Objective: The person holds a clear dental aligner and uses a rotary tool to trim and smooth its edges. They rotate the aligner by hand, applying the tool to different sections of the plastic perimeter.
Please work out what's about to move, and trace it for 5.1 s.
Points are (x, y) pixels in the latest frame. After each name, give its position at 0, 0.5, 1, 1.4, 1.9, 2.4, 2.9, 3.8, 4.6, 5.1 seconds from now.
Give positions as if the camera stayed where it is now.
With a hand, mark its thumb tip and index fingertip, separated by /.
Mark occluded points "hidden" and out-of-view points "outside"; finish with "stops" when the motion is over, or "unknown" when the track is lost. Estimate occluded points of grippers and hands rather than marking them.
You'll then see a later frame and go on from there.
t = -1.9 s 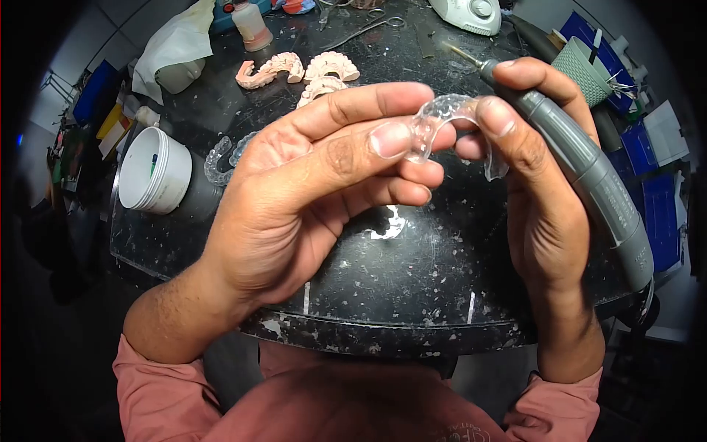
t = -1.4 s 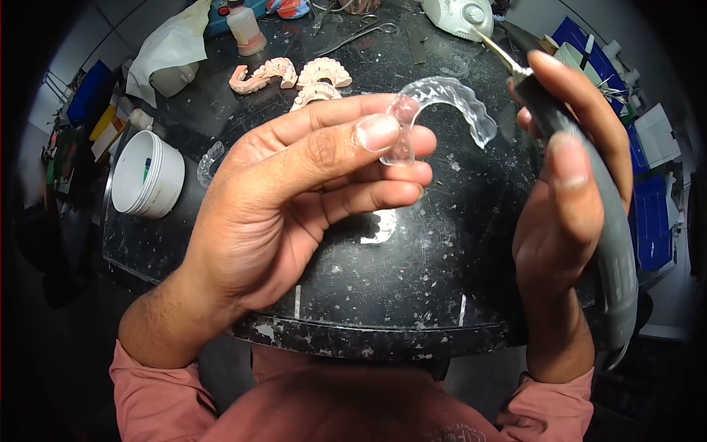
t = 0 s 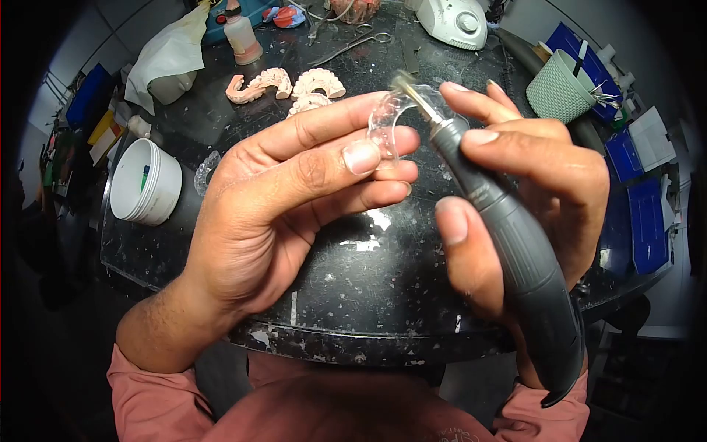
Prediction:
clear dental aligner: (404, 99) (415, 97) (415, 95) (414, 93) (408, 93) (401, 95) (403, 102) (393, 108) (391, 103) (395, 99)
gray rotary tool: (517, 245) (518, 241) (516, 247) (525, 245) (527, 255) (520, 242) (527, 243) (527, 250) (521, 245) (511, 264)
left hand: (354, 145)/(375, 103) (354, 146)/(376, 102) (357, 149)/(373, 97) (362, 151)/(372, 91) (369, 163)/(379, 89) (377, 168)/(377, 88) (380, 187)/(378, 91) (385, 198)/(382, 92) (380, 183)/(384, 102) (371, 176)/(383, 102)
right hand: (431, 210)/(495, 132) (428, 231)/(481, 153) (423, 249)/(463, 170) (437, 266)/(481, 163) (439, 238)/(505, 147) (436, 226)/(499, 139) (426, 230)/(485, 136) (432, 246)/(497, 147) (422, 242)/(475, 156) (428, 239)/(467, 161)

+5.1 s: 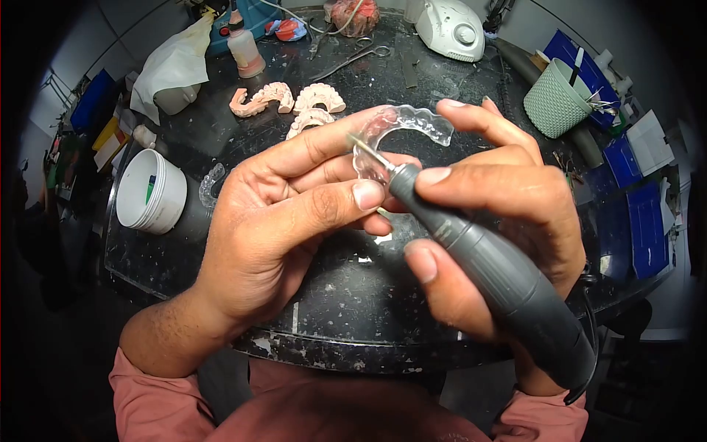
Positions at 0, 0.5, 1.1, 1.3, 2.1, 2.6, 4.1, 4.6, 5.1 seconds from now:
clear dental aligner: (387, 118) (387, 119) (386, 123) (387, 123) (376, 141) (371, 140) (369, 145) (369, 145) (372, 139)
gray rotary tool: (497, 274) (497, 270) (503, 276) (504, 273) (502, 261) (507, 264) (490, 275) (505, 262) (516, 265)
left hand: (364, 192)/(378, 119) (367, 190)/(376, 115) (362, 192)/(371, 116) (364, 194)/(372, 112) (327, 134)/(383, 123) (340, 140)/(375, 116) (349, 158)/(382, 118) (350, 164)/(381, 112) (355, 174)/(379, 115)
right hand: (418, 251)/(452, 178) (412, 251)/(443, 185) (414, 266)/(447, 197) (415, 260)/(455, 187) (417, 232)/(470, 155) (435, 235)/(491, 158) (415, 246)/(446, 181) (428, 235)/(475, 171) (442, 259)/(495, 171)

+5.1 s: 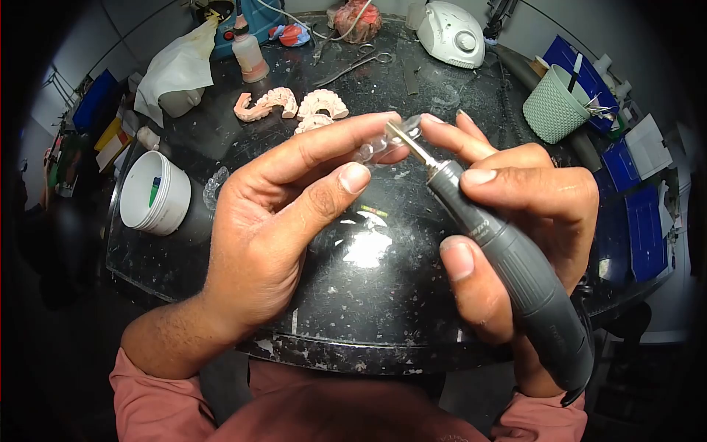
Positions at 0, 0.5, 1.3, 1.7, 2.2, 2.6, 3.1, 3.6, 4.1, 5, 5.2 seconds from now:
clear dental aligner: (378, 146) (372, 156) (374, 154) (375, 153) (377, 161) (377, 161) (380, 164) (379, 161) (373, 154) (387, 172) (387, 171)
gray rotary tool: (514, 265) (496, 276) (498, 284) (498, 287) (498, 276) (500, 279) (506, 275) (504, 283) (502, 309) (479, 297) (490, 304)
left hand: (361, 179)/(384, 123) (359, 170)/(386, 123) (359, 175)/(388, 125) (362, 179)/(386, 126) (366, 181)/(388, 127) (370, 180)/(388, 125) (369, 190)/(380, 126) (358, 178)/(382, 134) (346, 174)/(366, 139) (362, 187)/(390, 146) (363, 184)/(387, 142)
right hand: (444, 260)/(494, 177) (414, 260)/(462, 185) (423, 261)/(453, 194) (420, 265)/(452, 198) (422, 255)/(463, 187) (428, 257)/(467, 190) (430, 252)/(479, 184) (424, 259)/(469, 195) (413, 320)/(486, 227) (413, 270)/(460, 210) (412, 283)/(457, 223)

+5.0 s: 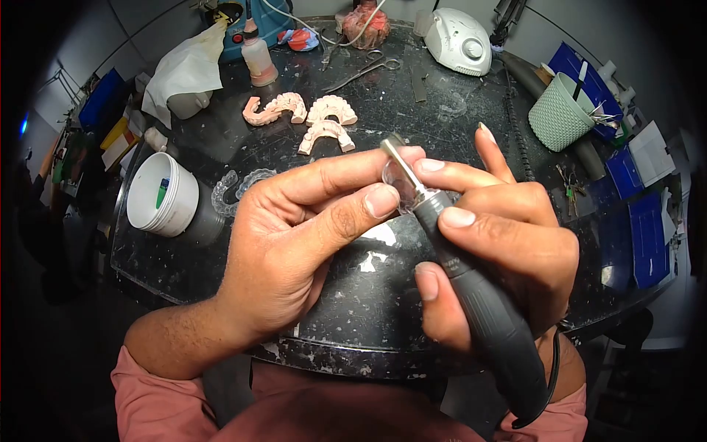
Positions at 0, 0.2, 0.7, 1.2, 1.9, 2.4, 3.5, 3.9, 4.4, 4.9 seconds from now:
clear dental aligner: (400, 182) (400, 182) (402, 176) (400, 169) (399, 144) (384, 154) (381, 159) (397, 152) (398, 148) (400, 145)
gray rotary tool: (486, 304) (497, 310) (497, 312) (496, 312) (519, 314) (500, 305) (495, 314) (505, 307) (497, 317) (484, 331)
left hand: (375, 196)/(402, 156) (376, 193)/(400, 152) (378, 203)/(397, 151) (378, 205)/(390, 152) (366, 207)/(333, 90) (363, 201)/(313, 81) (359, 207)/(319, 88) (358, 212)/(323, 89) (353, 210)/(323, 89) (353, 209)/(329, 91)
right hand: (423, 277)/(471, 221) (422, 290)/(468, 234) (415, 297)/(463, 235) (415, 307)/(474, 237) (437, 313)/(498, 234) (418, 303)/(472, 220) (409, 315)/(468, 234) (426, 306)/(487, 225) (408, 313)/(469, 243) (402, 319)/(458, 253)

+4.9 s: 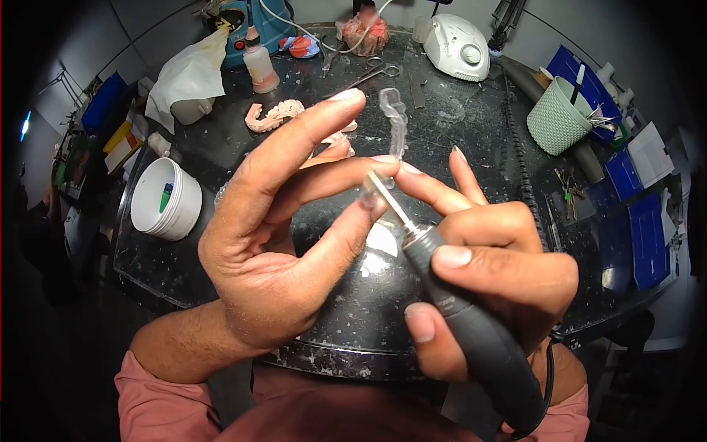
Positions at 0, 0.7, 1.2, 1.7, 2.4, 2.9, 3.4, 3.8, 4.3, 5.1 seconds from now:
clear dental aligner: (395, 152) (402, 153) (401, 160) (430, 198) (436, 207) (446, 198) (401, 169) (404, 161) (411, 154) (408, 151)
gray rotary tool: (477, 328) (481, 333) (475, 336) (555, 239) (546, 238) (561, 232) (517, 279) (514, 281) (499, 289) (485, 308)
left hand: (352, 213)/(329, 102) (348, 212)/(323, 100) (352, 216)/(320, 99) (367, 228)/(361, 134) (345, 171)/(402, 161) (355, 204)/(408, 158) (329, 159)/(356, 128) (339, 183)/(351, 133) (350, 199)/(355, 144) (364, 211)/(363, 152)
right hand: (399, 318)/(450, 254) (401, 328)/(456, 263) (396, 325)/(454, 267) (488, 184)/(494, 140) (467, 215)/(532, 139) (485, 203)/(519, 140) (470, 304)/(523, 192) (458, 299)/(501, 207) (423, 307)/(480, 214) (406, 300)/(465, 230)

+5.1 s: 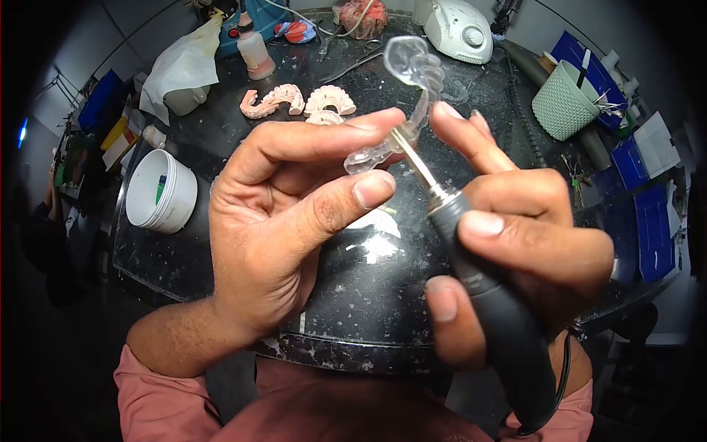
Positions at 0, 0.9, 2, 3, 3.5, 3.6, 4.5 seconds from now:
clear dental aligner: (411, 129) (387, 138) (430, 206) (410, 181) (393, 173) (393, 172) (343, 180)
gray rotary tool: (499, 307) (476, 316) (563, 232) (530, 284) (518, 300) (518, 301) (557, 253)
left hand: (363, 197)/(360, 132) (366, 204)/(354, 161) (376, 218)/(386, 145) (390, 205)/(406, 139) (377, 207)/(397, 141) (376, 204)/(393, 141) (368, 202)/(374, 148)
right hand: (410, 296)/(477, 219) (392, 316)/(448, 228) (477, 187)/(515, 115) (464, 307)/(507, 185) (448, 320)/(496, 228) (442, 324)/(495, 229) (500, 251)/(547, 148)

